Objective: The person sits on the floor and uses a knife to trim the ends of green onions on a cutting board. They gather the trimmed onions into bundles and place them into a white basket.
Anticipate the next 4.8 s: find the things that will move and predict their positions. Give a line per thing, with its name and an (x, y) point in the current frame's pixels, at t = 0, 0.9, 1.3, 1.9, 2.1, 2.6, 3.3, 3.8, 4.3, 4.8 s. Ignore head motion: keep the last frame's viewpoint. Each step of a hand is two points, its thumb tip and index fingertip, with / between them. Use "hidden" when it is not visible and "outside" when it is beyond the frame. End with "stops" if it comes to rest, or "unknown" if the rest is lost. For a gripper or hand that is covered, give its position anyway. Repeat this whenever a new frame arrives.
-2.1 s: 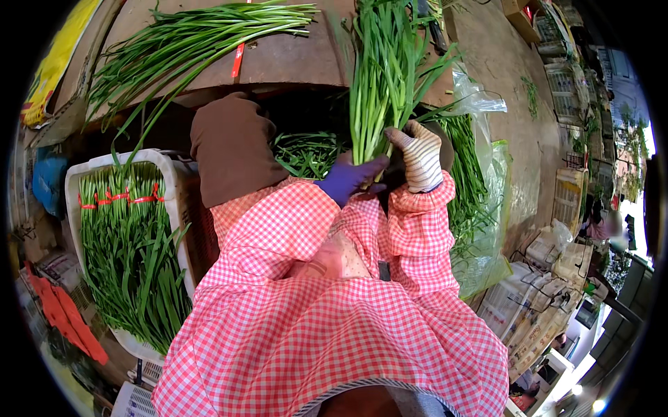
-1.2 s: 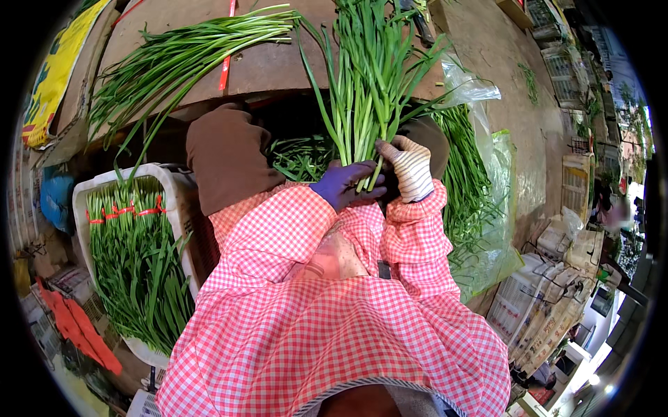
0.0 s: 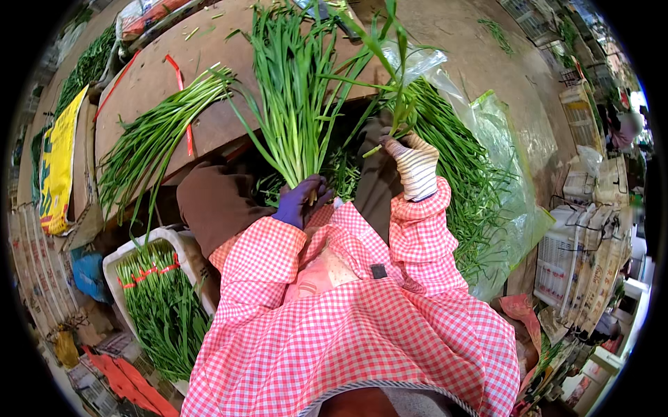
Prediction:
bunch of green onions: (294, 99) (296, 105) (297, 105) (296, 106) (294, 107) (299, 109) stops
single green onion stalk: hidden hidden hidden hidden hidden hidden hidden hidden (358, 128) (528, 171)
left hand: (312, 179)/(318, 179) (319, 179)/(323, 172) (329, 180)/(331, 173) (323, 175)/(331, 172) (323, 174)/(331, 172) (331, 193)/(335, 185) (330, 182)/(328, 176) (330, 181)/(330, 176) (319, 174)/(322, 177) (322, 178)/(322, 175)
right hand: (385, 142)/(386, 138) (353, 175)/(365, 166) (315, 156)/(332, 152) (323, 150)/(338, 154) (324, 128)/(342, 129) (338, 72)/(341, 70) (327, 116)/(338, 106) (377, 130)/(384, 127) (351, 156)/(359, 155) (506, 183)/(504, 180)

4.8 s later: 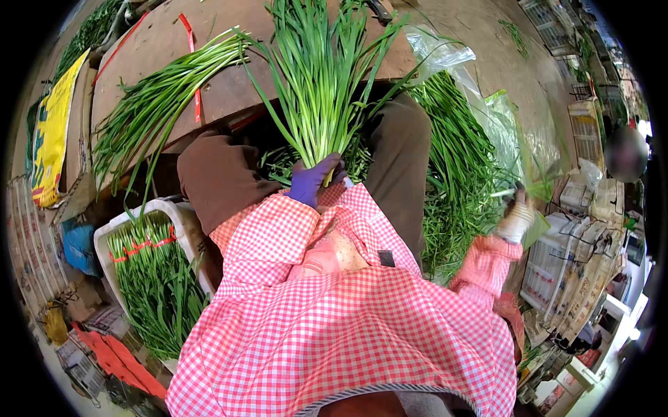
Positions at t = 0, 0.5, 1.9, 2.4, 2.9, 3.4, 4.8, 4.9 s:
bunch of green onions: (318, 83) (319, 87) (314, 94) (315, 81) (314, 79) (312, 79) (348, 77) (348, 78)
left hand: (336, 157)/(335, 154) (324, 151)/(341, 150) (326, 153)/(342, 149) (323, 153)/(344, 150) (331, 164)/(338, 153) (340, 164)/(343, 155) (344, 173)/(331, 150) (336, 160)/(329, 144)
right hand: (515, 185)/(512, 181) (376, 152)/(373, 152) (338, 134)/(341, 141) (327, 131)/(339, 113) (339, 135)/(341, 130) (366, 139)/(363, 128) (347, 146)/(348, 144) (346, 146)/(347, 143)

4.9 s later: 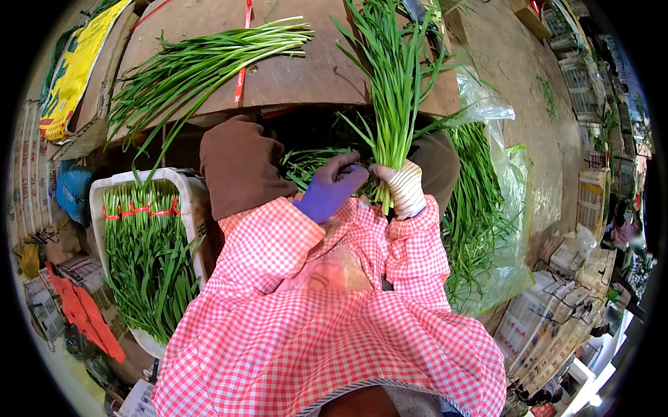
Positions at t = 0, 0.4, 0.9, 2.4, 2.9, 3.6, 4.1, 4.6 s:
bunch of green onions: (395, 102) (376, 104) (376, 109) (379, 99) (379, 99) (381, 104) (401, 87) (471, 46)
left hand: (365, 179)/(359, 160) (385, 202)/(388, 193) (382, 198)/(384, 189) (357, 164)/(367, 163) (376, 187)/(378, 177) (378, 183)/(379, 175) (404, 221)/(398, 181) (388, 214)/(385, 183)
right hand: (376, 167)/(377, 165) (374, 157)/(376, 155) (391, 153)/(396, 158) (393, 162)/(392, 161) (374, 167)/(383, 155) (380, 158)/(377, 155) (399, 165)/(403, 158) (524, 138)/(526, 129)

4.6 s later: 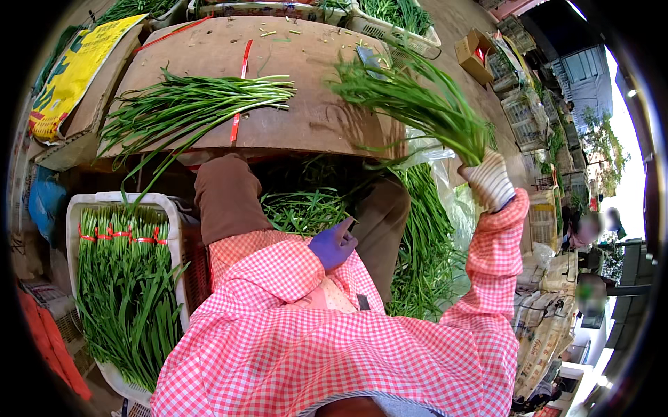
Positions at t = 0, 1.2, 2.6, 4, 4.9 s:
bunch of green onions: (420, 102) (158, 82) (209, 106) (195, 105) (195, 105)
left hand: (355, 245)/(351, 219) (71, 90)/(88, 73) (239, 122)/(254, 104) (241, 115)/(253, 94) (235, 127)/(242, 99)
right hand: (461, 165)/(463, 159) (266, 73)/(272, 69) (305, 108)/(309, 110) (253, 154)/(246, 135) (311, 154)/(308, 144)

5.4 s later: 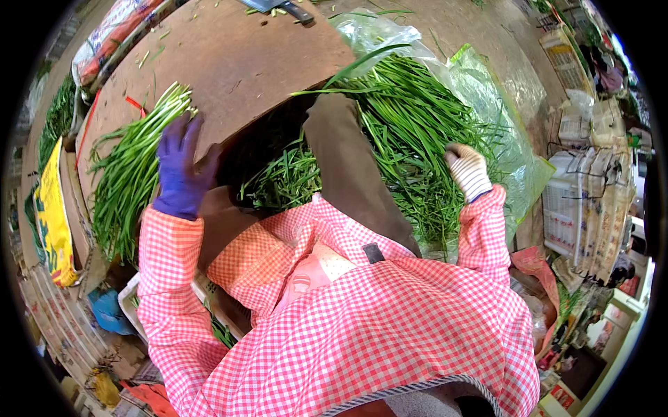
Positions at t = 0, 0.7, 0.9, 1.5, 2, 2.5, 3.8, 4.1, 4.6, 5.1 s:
bunch of green onions: hidden (378, 153) (363, 151) (400, 148) (398, 146) (391, 144) (370, 134) (369, 145) (383, 148) (384, 149)
left hand: (210, 144)/(201, 113) (383, 172)/(383, 148) (379, 170)/(376, 147) (390, 123)/(376, 116) (374, 120)/(376, 117) (382, 119)/(384, 122) (366, 93)/(362, 97) (363, 119)/(343, 119) (369, 119)/(359, 113) (384, 121)/(373, 109)
right hand: (446, 151)/(445, 145) (377, 169)/(386, 152) (368, 167)/(377, 150) (398, 163)/(403, 158) (394, 161)/(397, 160) (387, 156)/(390, 157) (378, 127)/(379, 123) (374, 156)/(380, 145) (380, 115)/(390, 96) (362, 120)/(374, 91)

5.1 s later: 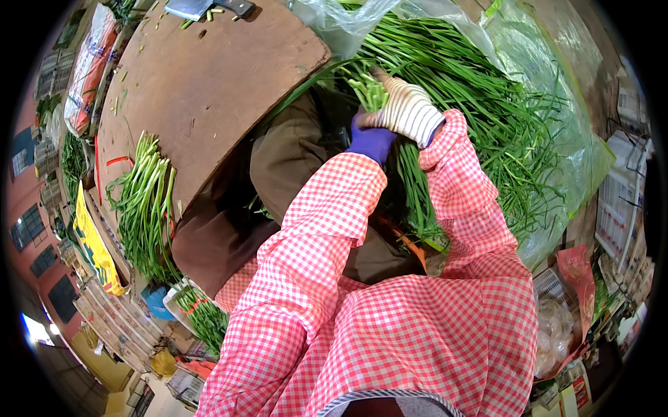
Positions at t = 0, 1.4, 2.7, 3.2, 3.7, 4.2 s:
bunch of green onions: (402, 151) (443, 170) (608, 228) hidden hidden (139, 154)
left hand: (401, 113)/(388, 94) (428, 136)/(428, 114) (416, 129)/(409, 101) (480, 372)/(531, 285) unknown
right hand: (363, 123)/(383, 72) (430, 131)/(439, 111) unknown

